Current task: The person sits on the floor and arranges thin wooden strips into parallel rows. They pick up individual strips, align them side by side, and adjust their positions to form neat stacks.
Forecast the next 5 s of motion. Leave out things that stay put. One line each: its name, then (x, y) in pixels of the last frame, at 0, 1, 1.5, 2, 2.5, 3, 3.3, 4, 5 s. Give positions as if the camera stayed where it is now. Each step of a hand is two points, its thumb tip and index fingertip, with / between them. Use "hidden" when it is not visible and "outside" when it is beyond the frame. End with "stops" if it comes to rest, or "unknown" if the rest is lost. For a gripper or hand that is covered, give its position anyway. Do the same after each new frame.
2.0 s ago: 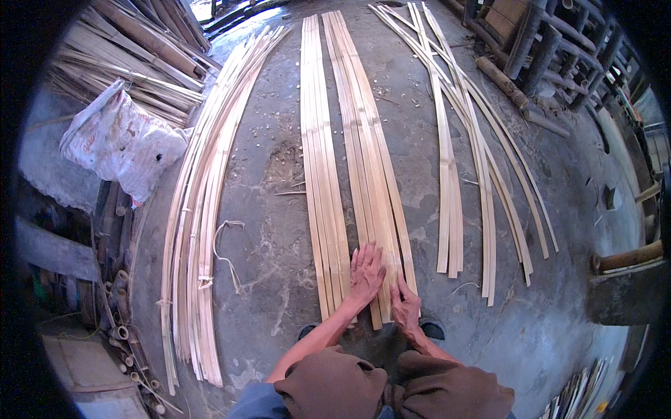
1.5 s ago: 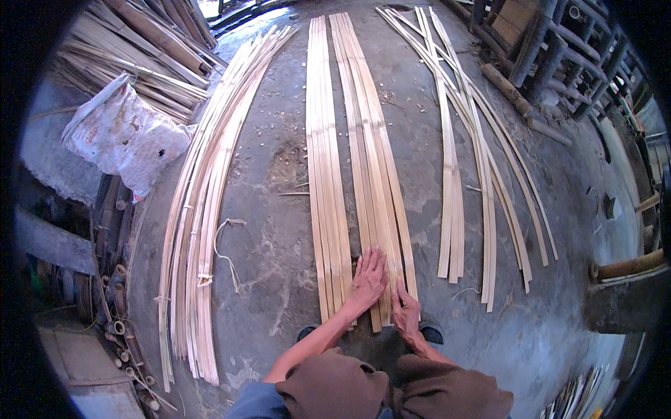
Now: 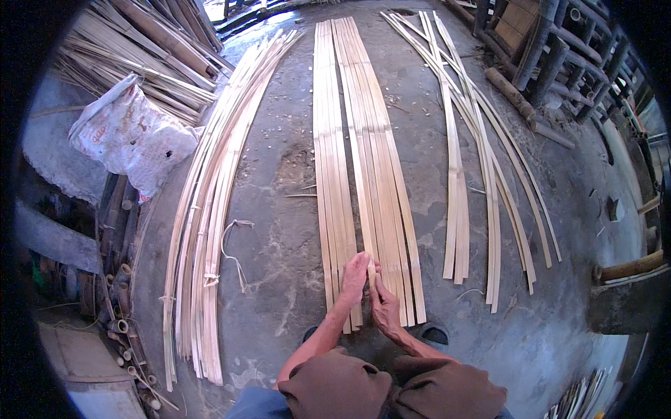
long pale bamboo strip: (359, 173) (318, 171) (320, 175) (325, 176) (330, 178) (331, 178) (320, 178) (311, 179) (311, 179)
left hand: (366, 254)/(373, 258) (325, 248)/(327, 254) (325, 254)/(327, 261) (332, 260)/(334, 267) (341, 264)/(340, 272) (343, 268)/(333, 255) (337, 265)/(326, 252) (316, 263)/(308, 252) (318, 267)/(311, 255)
right hand: (372, 290)/(377, 272) (372, 306)/(370, 295) (373, 308)/(370, 299) stops

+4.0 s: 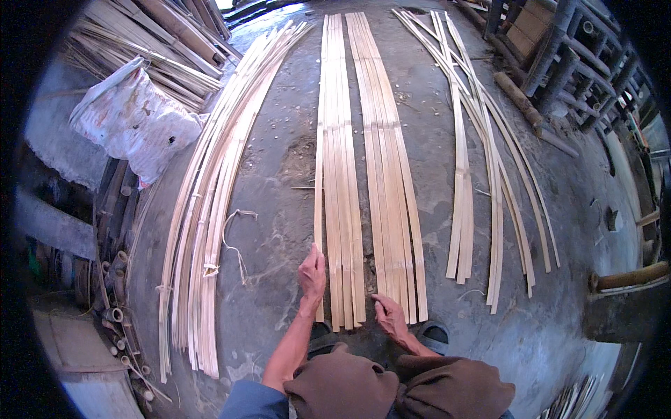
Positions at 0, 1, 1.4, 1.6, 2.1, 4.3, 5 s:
left hand: (321, 257)/(313, 245) (322, 261)/(315, 248) (325, 260)/(317, 247) (323, 262)/(316, 248) (327, 254)/(317, 239) (360, 268)/(356, 260) (370, 279)/(357, 260)
right hand: (376, 304)/(373, 297) (377, 305)/(374, 298) (378, 305)/(374, 297) (377, 304)/(374, 296) (378, 304)/(374, 297) (367, 301)/(370, 284) (378, 288)/(383, 277)

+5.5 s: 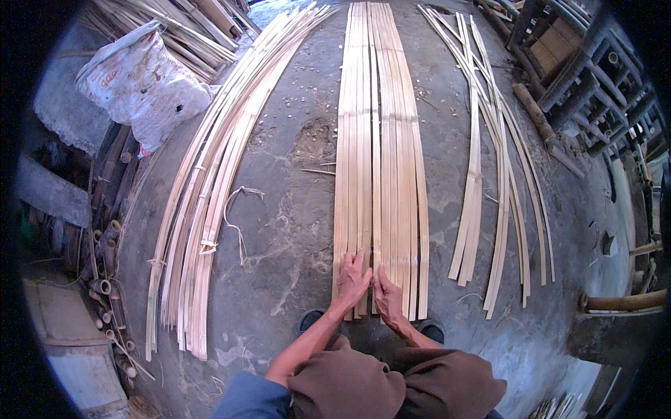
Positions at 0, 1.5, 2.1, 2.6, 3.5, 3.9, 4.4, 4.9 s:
long pale bamboo strip: (376, 161) (379, 159) (427, 168) (431, 170) (428, 177) (426, 179) (427, 168) (427, 166)
left hand: (370, 271)/(360, 250) (379, 266)/(373, 268) (395, 260)/(390, 245) (415, 284)/(421, 263) stops
right hand: (376, 280)/(381, 264) (375, 294)/(379, 276) (421, 281)/(429, 267) (426, 285)/(432, 273) stops

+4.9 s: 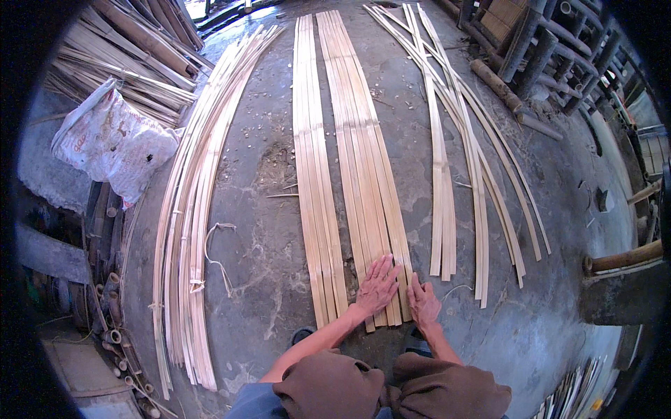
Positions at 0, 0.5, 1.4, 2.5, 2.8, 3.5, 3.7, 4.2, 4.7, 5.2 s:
left hand: (397, 284)/(398, 264) (399, 284)/(396, 263) (340, 270)/(327, 258) (355, 259)/(345, 245) (352, 259)/(341, 249) (351, 266)/(339, 249) (329, 262)/(316, 248) (308, 254)/(307, 252) (307, 248)/(311, 255) (310, 249)/(313, 255)
right hand: (410, 290)/(415, 275) (410, 291)/(416, 276) (345, 310)/(349, 300) (360, 312)/(366, 288) (352, 317)/(357, 290) (352, 314)/(354, 289) (352, 317)/(353, 291) (357, 313)/(359, 295) (365, 306)/(362, 298) (367, 305)/(366, 299)

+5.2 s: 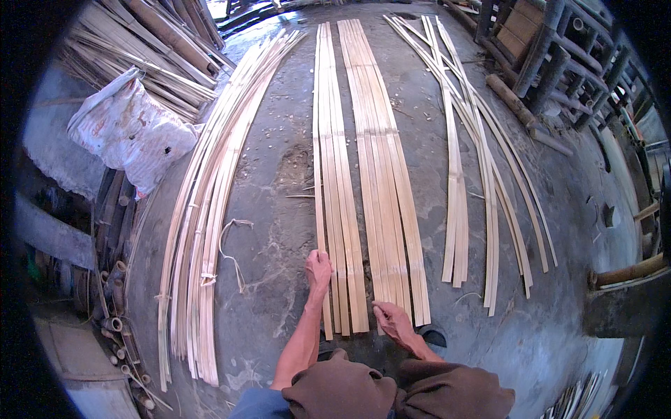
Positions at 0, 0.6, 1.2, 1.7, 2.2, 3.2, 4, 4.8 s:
long pale bamboo strip: (405, 173) (404, 174) (409, 174) (382, 176) (383, 178) (402, 185) (403, 178) (402, 179)
left hand: (324, 251)/(326, 257) (324, 259)/(321, 253) (326, 262)/(315, 252) (381, 279)/(377, 262) (386, 288)/(384, 268) (392, 295)/(400, 278) (396, 299)/(403, 280) (404, 298)/(408, 280)
right hand: (377, 309)/(376, 303) (415, 292)/(426, 275) (424, 284)/(429, 274) (398, 285)/(405, 270) (391, 288)/(396, 274) (405, 286)/(411, 273) (414, 287)/(418, 273) (414, 285)/(418, 273)

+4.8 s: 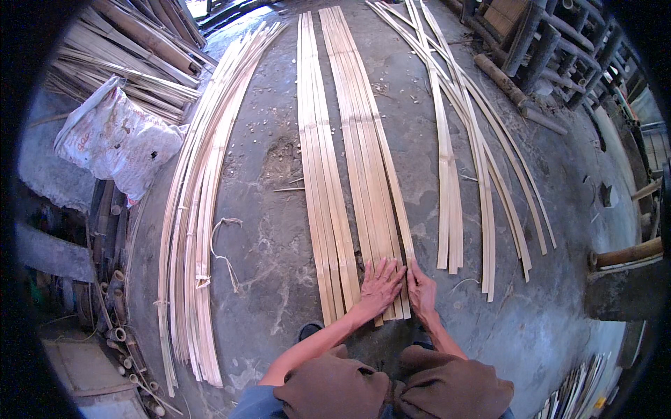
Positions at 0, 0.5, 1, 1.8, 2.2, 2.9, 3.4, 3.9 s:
long pale bamboo strip: (391, 164) (392, 167) (405, 168) (405, 168) (405, 168) (410, 158) (396, 158) (356, 158)
left hand: (400, 286)/(404, 268) (395, 284)/(397, 265) (397, 285)/(399, 263) (395, 284)/(398, 262) (395, 284)/(399, 262) (405, 289)/(405, 266) (402, 280)/(401, 261) (370, 236)/(373, 236)
right hand: (410, 273)/(414, 260) (404, 274)/(408, 261) (415, 270)/(419, 257) (406, 278)/(408, 263) (404, 275)/(407, 262) (428, 272)/(437, 263) (417, 276)/(425, 260) (375, 273)/(381, 255)

